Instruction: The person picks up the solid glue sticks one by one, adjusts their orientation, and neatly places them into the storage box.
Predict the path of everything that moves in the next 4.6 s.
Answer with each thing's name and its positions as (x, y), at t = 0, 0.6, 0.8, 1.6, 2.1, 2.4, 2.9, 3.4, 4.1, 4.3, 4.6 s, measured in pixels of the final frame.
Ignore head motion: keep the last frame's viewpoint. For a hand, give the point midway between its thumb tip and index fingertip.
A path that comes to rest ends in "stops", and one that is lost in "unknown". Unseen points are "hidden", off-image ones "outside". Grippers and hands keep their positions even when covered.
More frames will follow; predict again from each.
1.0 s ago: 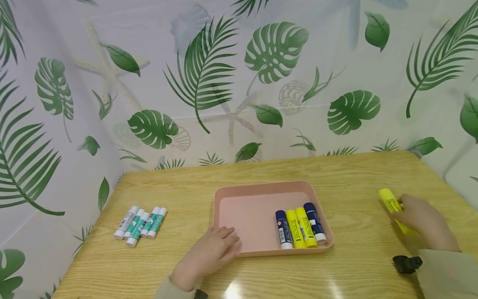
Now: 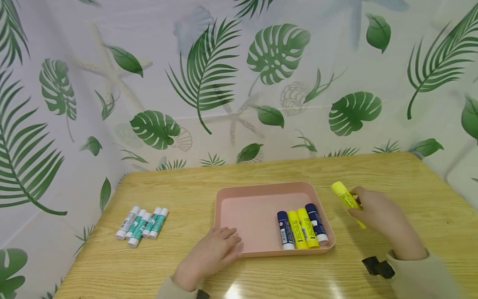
yellow glue stick: (350, 204) (310, 207) (303, 209) (280, 212) (272, 216) (270, 220) (269, 226) (268, 230) stops
right hand: (348, 199) (311, 202) (305, 204) (283, 208) (277, 212) (274, 215) (271, 221) stops

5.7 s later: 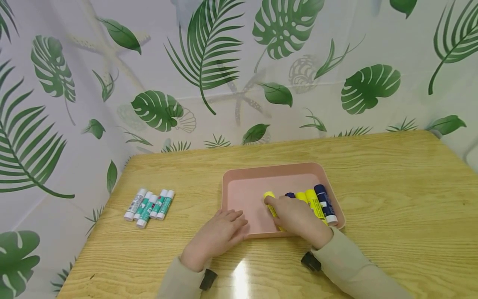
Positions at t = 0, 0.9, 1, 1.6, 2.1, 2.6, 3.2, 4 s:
right hand: (274, 207) (278, 208) (278, 207) (303, 197) (322, 202) (321, 205) (315, 203) (311, 209)

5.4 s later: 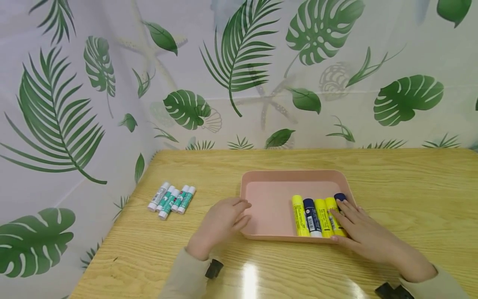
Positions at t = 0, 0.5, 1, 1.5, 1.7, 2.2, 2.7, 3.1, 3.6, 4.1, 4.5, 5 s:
green and white glue stick: (187, 199) (187, 199) (187, 199) (187, 199) (187, 199) (187, 200) (190, 200) (192, 200) (197, 205) (199, 207) (201, 209) (200, 200)
left hand: (257, 206) (219, 187) (204, 189) (200, 194) (200, 195) (201, 199) (203, 197) (204, 197) (206, 202) (212, 202) (213, 204) (212, 197)

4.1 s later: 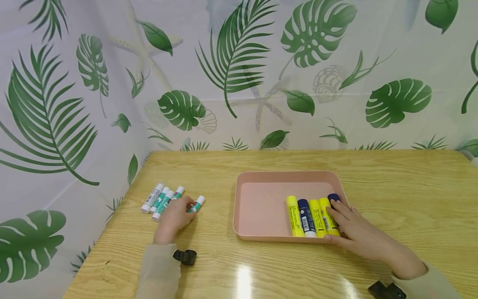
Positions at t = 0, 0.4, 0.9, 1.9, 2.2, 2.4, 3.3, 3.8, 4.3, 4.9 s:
green and white glue stick: (194, 208) (196, 210) (195, 201) (210, 192) (222, 191) (231, 191) (244, 206) (246, 214) hidden hidden
left hand: (207, 203) (208, 205) (207, 198) (220, 192) (232, 191) (240, 190) (251, 204) (254, 209) stops

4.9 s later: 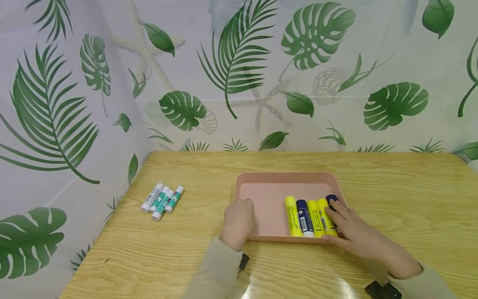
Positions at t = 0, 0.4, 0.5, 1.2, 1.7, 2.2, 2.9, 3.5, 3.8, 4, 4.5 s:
left hand: (255, 210) (255, 210) (255, 210) (254, 208) (271, 194) (281, 191) (258, 189) (235, 184) (221, 181) (211, 181) (197, 185)

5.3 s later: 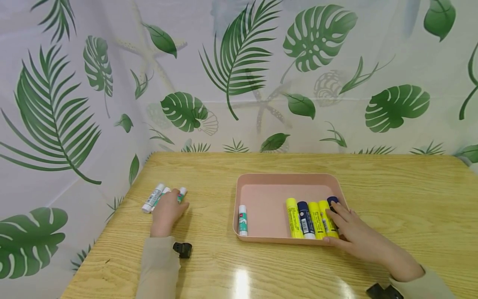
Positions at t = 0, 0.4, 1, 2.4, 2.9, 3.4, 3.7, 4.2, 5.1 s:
green and white glue stick: (178, 200) (185, 201) (200, 205) (187, 195) (197, 192) (214, 188) (229, 192) (248, 203) (252, 214)
left hand: (196, 194) (198, 196) (212, 201) (200, 194) (209, 191) (221, 189) (232, 190) (250, 202) (258, 214)

